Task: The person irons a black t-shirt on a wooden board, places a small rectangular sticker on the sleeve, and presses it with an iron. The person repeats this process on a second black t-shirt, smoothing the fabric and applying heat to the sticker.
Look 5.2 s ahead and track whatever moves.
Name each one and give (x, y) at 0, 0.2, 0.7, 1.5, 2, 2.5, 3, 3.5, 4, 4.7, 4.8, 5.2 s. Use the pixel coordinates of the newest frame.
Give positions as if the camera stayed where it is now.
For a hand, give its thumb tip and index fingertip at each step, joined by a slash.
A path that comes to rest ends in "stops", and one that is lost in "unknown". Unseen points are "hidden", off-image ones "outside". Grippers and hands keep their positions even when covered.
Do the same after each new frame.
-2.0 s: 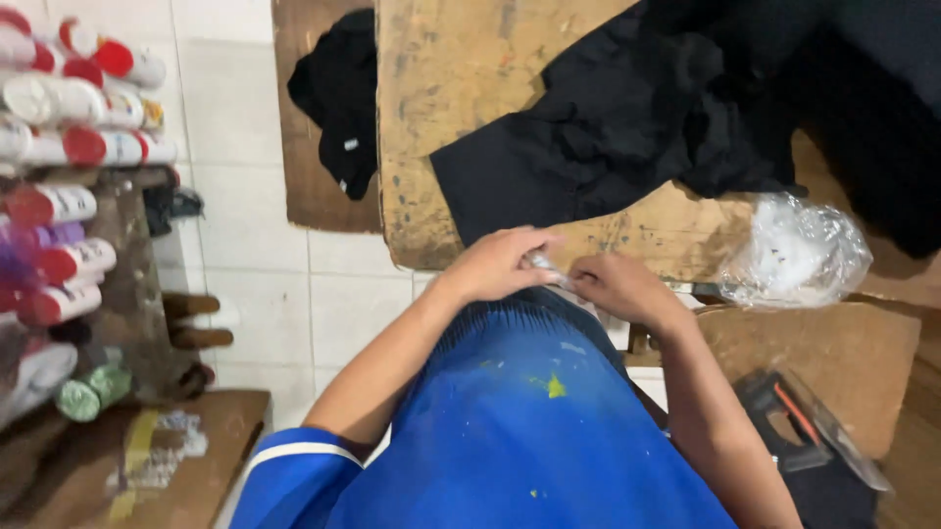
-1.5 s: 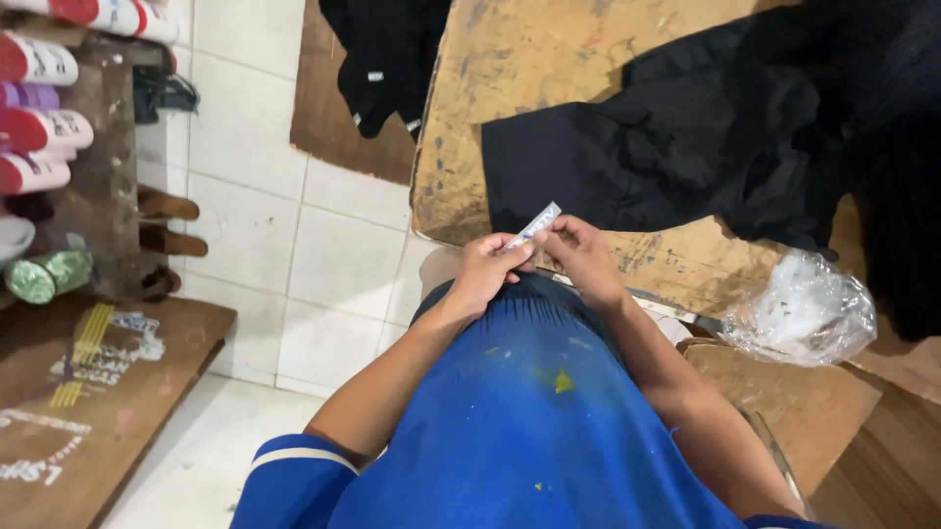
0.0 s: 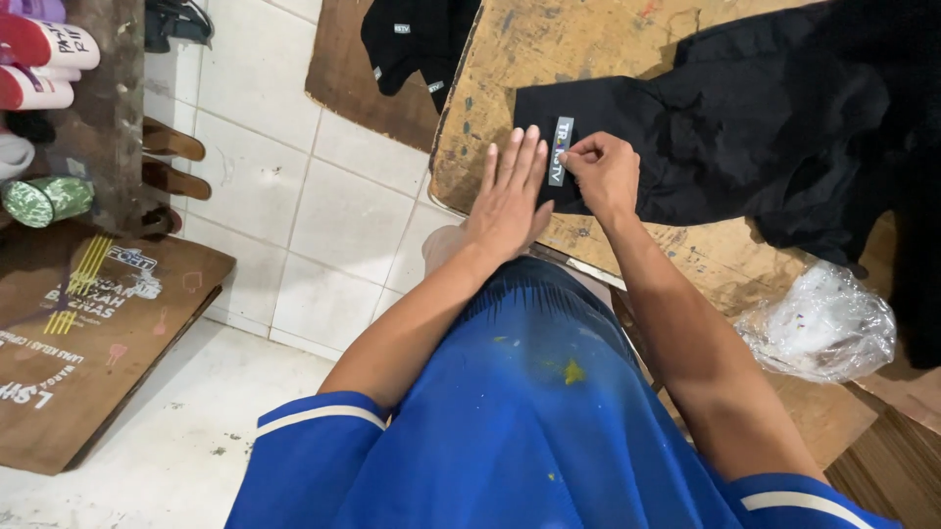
left hand: (552, 202)/(545, 144) (563, 201)/(552, 138) (570, 201)/(552, 137) (549, 197)/(526, 139) (498, 220)/(484, 176) (522, 212)/(521, 175) (547, 202)/(562, 159) (549, 203)/(566, 159) (550, 203)/(568, 157) (534, 200)/(542, 154) (545, 194)/(560, 148) (539, 189)/(563, 147)
right hand: (567, 161)/(571, 155) (568, 161)/(570, 154) (569, 160)/(570, 154) (572, 161)/(572, 155) (572, 161)/(573, 156) (573, 160)/(574, 156) (592, 169)/(597, 164) (580, 206)/(572, 168) stops

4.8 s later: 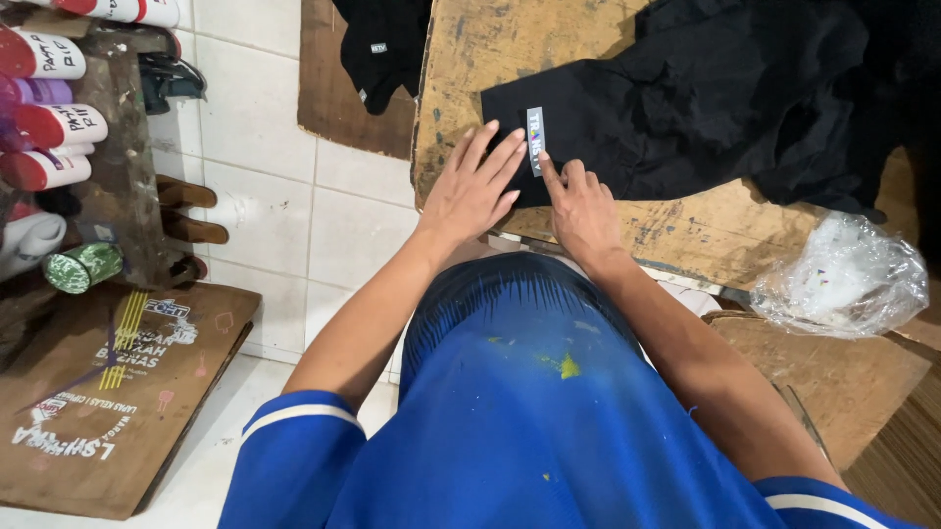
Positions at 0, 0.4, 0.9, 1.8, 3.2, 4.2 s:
clothes iron: (800, 416) (800, 416) (800, 416) (800, 416) (800, 416) (791, 466)
left hand: (520, 191)/(526, 144) (515, 187)/(530, 141) (513, 187)/(530, 142) (480, 146)/(535, 101) (508, 186)/(532, 155) (513, 195)/(537, 161)
right hand: (559, 198)/(541, 157) (560, 198)/(541, 157) (561, 202)/(542, 159) (569, 201)/(543, 165) (576, 222)/(563, 180) (744, 436)/(750, 445)

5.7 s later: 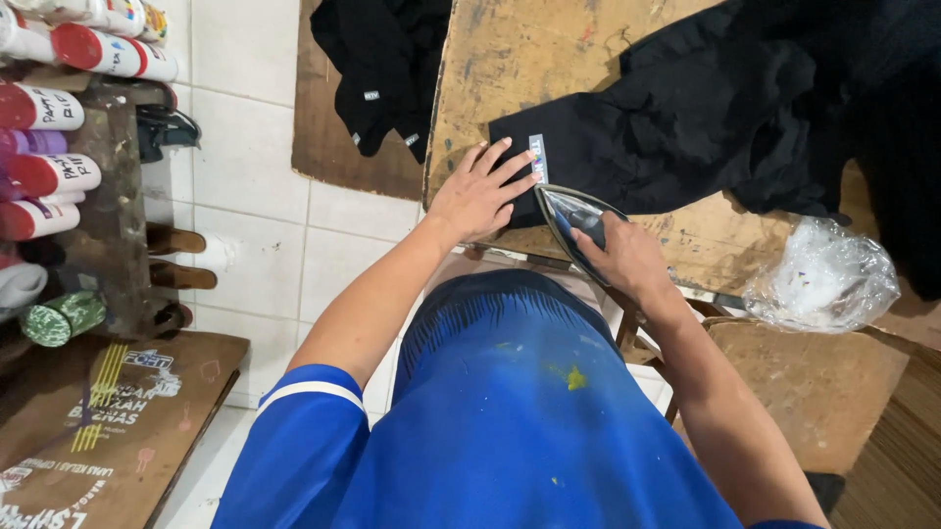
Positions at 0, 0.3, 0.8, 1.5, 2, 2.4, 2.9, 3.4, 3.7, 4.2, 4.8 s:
clothes iron: (585, 231) (589, 227) (593, 190) (576, 177) (576, 177) (577, 190) (582, 199) (588, 203) (589, 206) (589, 220) (592, 214)
left hand: (510, 207)/(536, 177) (510, 206)/(536, 176) (511, 206)/(538, 177) (512, 211)/(537, 179) (513, 215)/(532, 183) (512, 216)/(529, 184) (509, 218)/(524, 185) stops
right hand: (575, 234)/(607, 238) (575, 241)/(606, 243) (581, 195)/(615, 202) (566, 180)/(600, 188) (562, 182)/(598, 190) (565, 189)/(600, 195) (569, 201)/(601, 206) (571, 209)/(602, 215) (571, 222)/(606, 224) (577, 233)/(608, 232) (576, 229)/(606, 228)

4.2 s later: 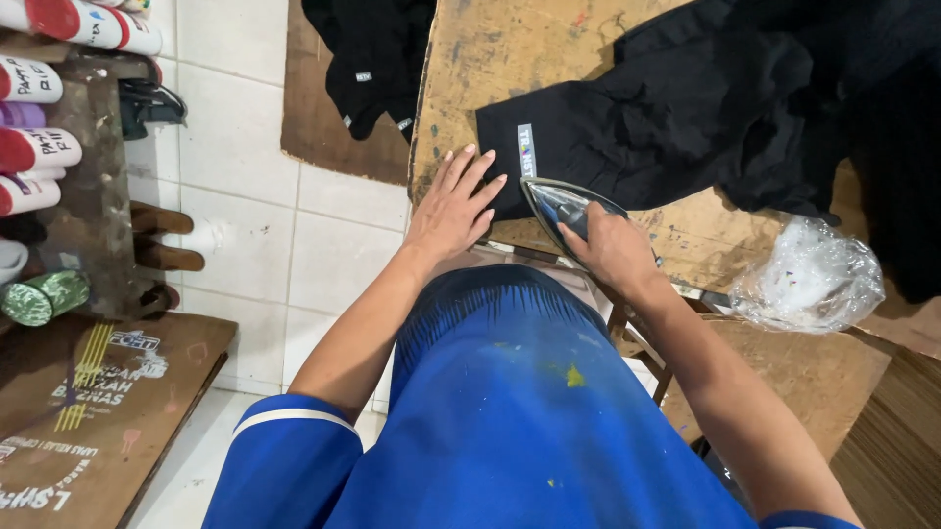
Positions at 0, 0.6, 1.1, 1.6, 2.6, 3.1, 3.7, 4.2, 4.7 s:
clothes iron: (570, 217) (578, 210) (578, 207) (591, 225) (579, 198) (539, 160) (548, 237) (750, 411) (860, 451)
left hand: (494, 210)/(506, 178) (494, 210)/(505, 179) (494, 211)/(505, 179) (492, 210)/(502, 179) (488, 208)/(500, 176) (489, 207)/(499, 176) (485, 215)/(497, 182) (485, 215)/(485, 187) (489, 160)/(486, 166)
right hand: (562, 228)/(594, 228) (561, 225)/(592, 224) (553, 216)/(587, 222) (558, 226)/(590, 228) (568, 207)/(602, 213) (549, 179)/(583, 189) (549, 179)/(586, 191) (771, 344)/(747, 368) (844, 454)/(817, 430)

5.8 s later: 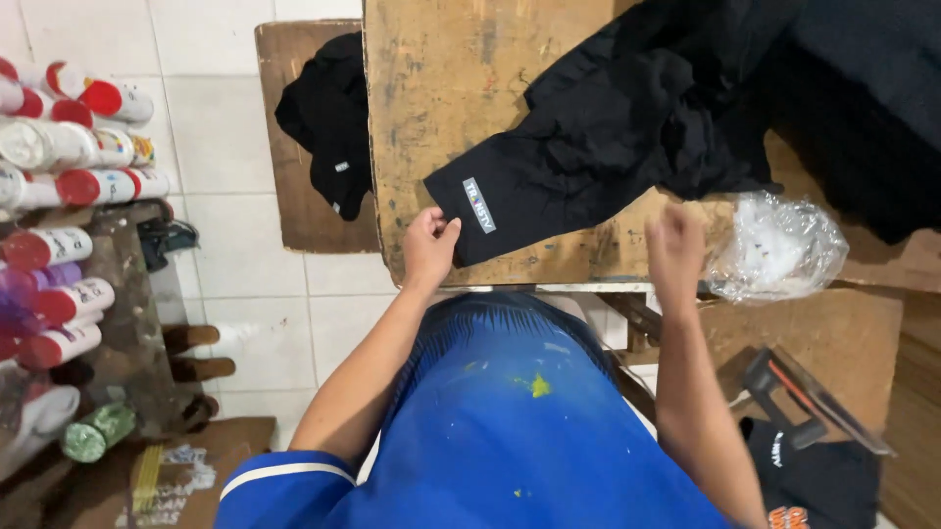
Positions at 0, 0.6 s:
black t-shirt: (610, 132) (639, 110)
right hand: (657, 223)/(673, 210) (736, 78)/(761, 58)

